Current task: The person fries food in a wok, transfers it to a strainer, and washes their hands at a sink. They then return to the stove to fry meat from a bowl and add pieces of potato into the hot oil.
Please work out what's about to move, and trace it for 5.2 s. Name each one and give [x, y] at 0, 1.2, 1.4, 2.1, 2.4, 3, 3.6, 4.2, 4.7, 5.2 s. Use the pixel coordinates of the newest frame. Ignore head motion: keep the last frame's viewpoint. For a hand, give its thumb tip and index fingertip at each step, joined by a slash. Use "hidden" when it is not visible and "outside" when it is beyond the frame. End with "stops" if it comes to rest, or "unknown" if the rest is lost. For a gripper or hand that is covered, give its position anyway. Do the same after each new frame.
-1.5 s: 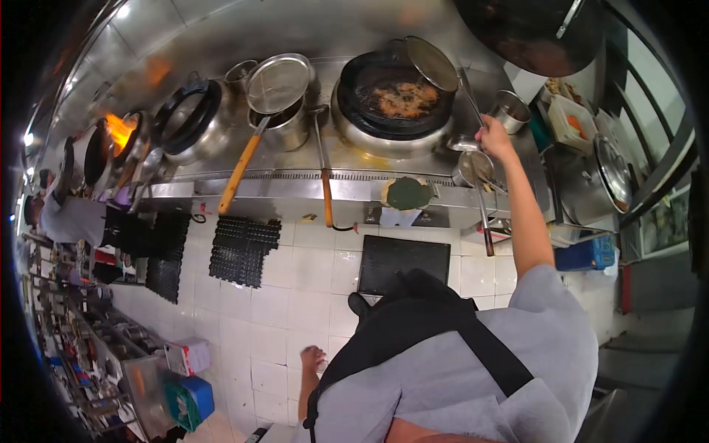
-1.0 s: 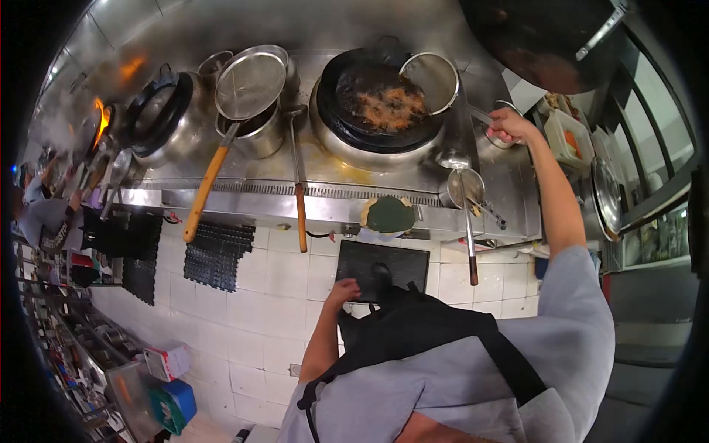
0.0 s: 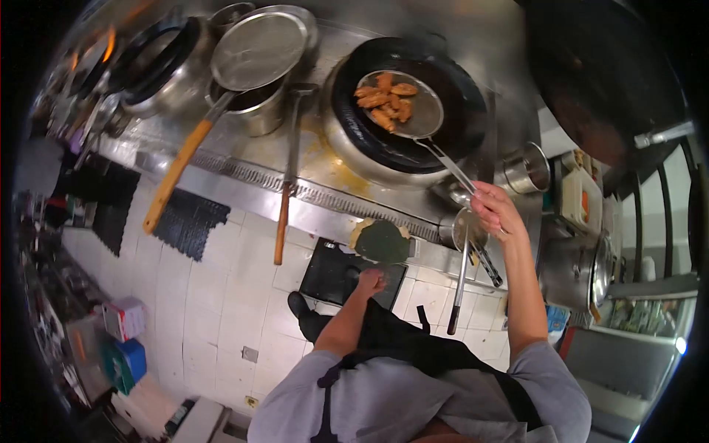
metal-handled mesh skimmer: [405, 107] [462, 61] [549, 156] hidden hidden hidden hidden hidden hidden hidden
batch of fried chicken pieces: [385, 101] [253, 66] stops
left hand: [379, 270]/[380, 268] [179, 272]/[191, 266] [237, 332]/[238, 331] [234, 373]/[237, 369] [198, 379]/[201, 375] [206, 402]/[208, 401] [125, 386]/[126, 385] unknown
right hand: [479, 193]/[468, 187] [457, 187]/[459, 169] [523, 214]/[523, 210] [354, 233]/[324, 235] [111, 326]/[109, 310] [74, 311]/[74, 305] [67, 331]/[69, 328] [46, 330]/[46, 329] unknown

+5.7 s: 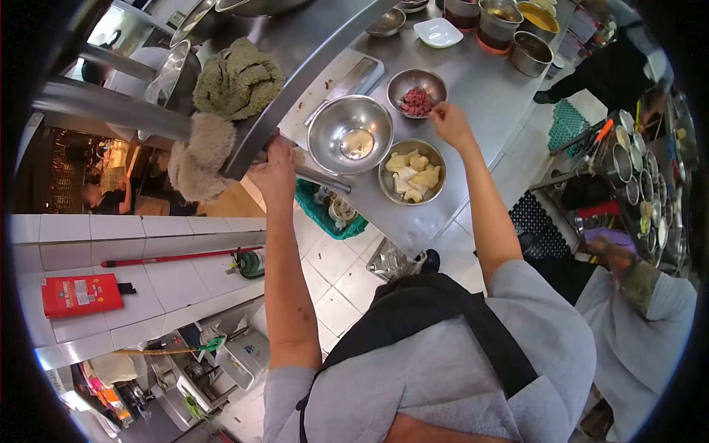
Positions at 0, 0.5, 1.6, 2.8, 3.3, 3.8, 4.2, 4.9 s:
small steel meat bowl: [417, 93] [434, 98] outside outside outside outside outside outside
portion of red meat slices: [417, 101] [427, 104] outside outside outside outside stops
left hand: [274, 136]/[271, 130] [278, 136]/[275, 129] [413, 328]/[419, 322] outside [343, 435]/[343, 433] [343, 442]/[342, 440] outside outside
right hand: [430, 113]/[434, 113] [451, 112]/[447, 113] outside outside outside outside outside outside

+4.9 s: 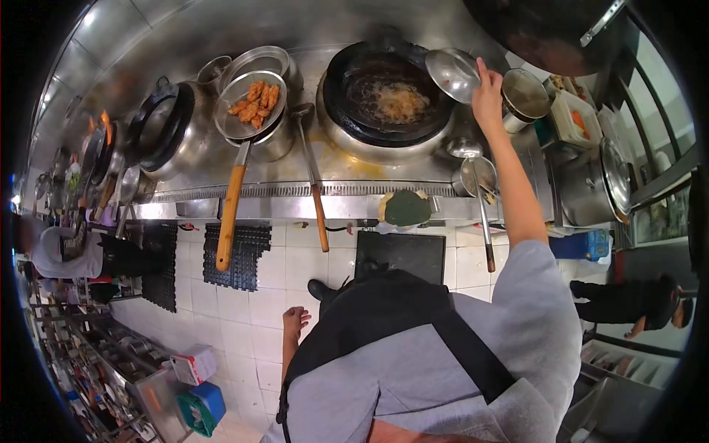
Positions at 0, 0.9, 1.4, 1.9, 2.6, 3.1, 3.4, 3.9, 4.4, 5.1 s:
wooden-handled mesh strainer: [250, 106] [250, 109] [122, 186] [103, 372] [107, 403] [115, 338] [128, 336] [161, 274] [235, 121] [254, 92]
batch of fried chicken pieces: [255, 103] [230, 124] [97, 230] [102, 370] [136, 416] [136, 416] [136, 416] hidden hidden hidden
small steel meat bowl: [454, 75] [240, 325] [189, 366] [169, 389] [131, 401] [113, 396] [113, 396] hidden hidden hidden
steel bowl of potato pieces: [122, 394] [122, 394] [122, 394] [122, 394] [122, 394] [122, 394] [120, 393] [121, 367] [178, 299] [378, 249]
left hand: [302, 307]/[304, 307] [241, 347]/[243, 346] [193, 381]/[195, 381] [175, 400]/[177, 399] [136, 411]/[136, 410] [113, 396]/[113, 395] [122, 393]/[125, 388] [130, 368]/[126, 364] [173, 312]/[178, 303] [357, 263]/[366, 259]
right hand: [481, 85]/[481, 61] [224, 193]/[220, 200] [142, 290]/[145, 286] [109, 365]/[110, 364] [110, 394]/[106, 391] [111, 370]/[110, 361] [133, 372]/[133, 364] [175, 367]/[175, 358] [189, 256]/[194, 254] [360, 349]/[360, 331]

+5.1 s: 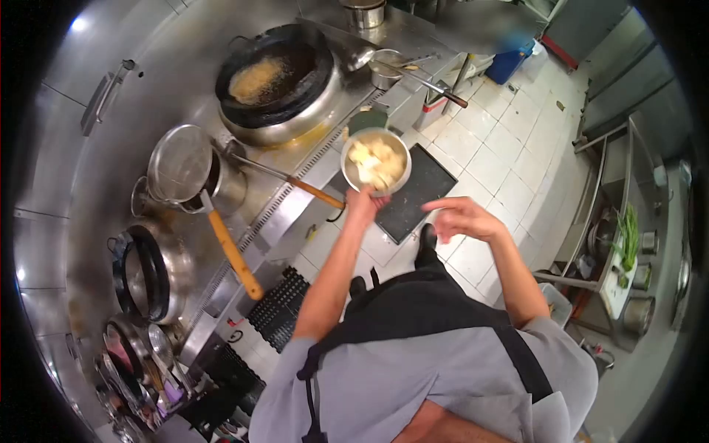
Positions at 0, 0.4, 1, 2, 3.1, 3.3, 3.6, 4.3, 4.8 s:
steel bowl of potato pieces: [376, 162] [362, 117] stops
left hand: [373, 185]/[376, 178] [366, 141]/[366, 141] [380, 137]/[385, 132] [448, 246]/[447, 251] [375, 263]/[376, 264] [422, 278]/[422, 278] [476, 293]/[479, 294] [452, 224]/[447, 224] [441, 256]/[440, 258]
right hand: [444, 218]/[428, 210] [507, 221]/[507, 215] [531, 243]/[529, 242] [533, 248]/[531, 250] [455, 157]/[452, 155] [463, 158]/[457, 158] [472, 148]/[467, 147] [548, 154]/[546, 155] [555, 228]/[555, 230]

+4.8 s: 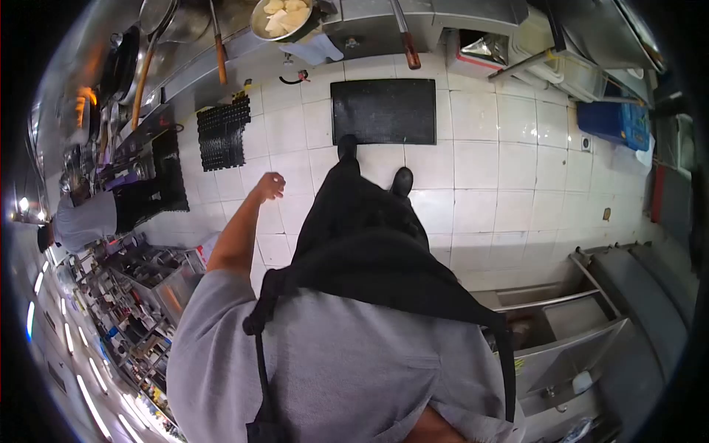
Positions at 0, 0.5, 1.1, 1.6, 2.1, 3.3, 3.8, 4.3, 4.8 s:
wooden-handled wok spatula: [217, 37] [217, 37] [217, 37] [217, 37] [217, 37] [217, 37] [217, 37] outside outside
left hand: [284, 183]/[284, 183] [297, 151]/[297, 149] [207, 112]/[204, 107] [202, 81]/[192, 63] [201, 81]/[190, 63] [200, 81]/[192, 62] [198, 79]/[188, 63] [253, 201]/[251, 200] [265, 175]/[267, 171]
right hand: [441, 278]/[439, 280] [441, 274]/[436, 274] [427, 176]/[426, 179] [365, 202]/[366, 200] [308, 88]/[314, 90] [331, 135]/[334, 136] [225, 75]/[236, 60] [180, 29]/[184, 25] outside

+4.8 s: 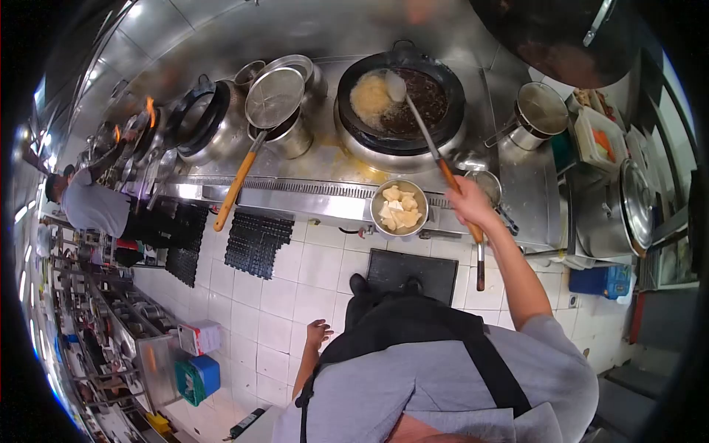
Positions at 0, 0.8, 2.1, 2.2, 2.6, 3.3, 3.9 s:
wooden-handled wok spatula: [436, 155] [450, 148] [406, 142] [401, 147] [393, 143] [419, 161] [428, 160]
left hand: [325, 325]/[325, 321] [496, 156]/[486, 138] [324, 324]/[322, 323] [307, 311]/[308, 311] [301, 283]/[302, 282] [317, 308]/[317, 308] [324, 302]/[323, 305]
right hand: [446, 193]/[443, 188] [465, 187]/[462, 183] [408, 184]/[408, 183] [403, 188]/[405, 189] [399, 178]/[401, 177] [440, 205]/[435, 188] [452, 178]/[440, 181]

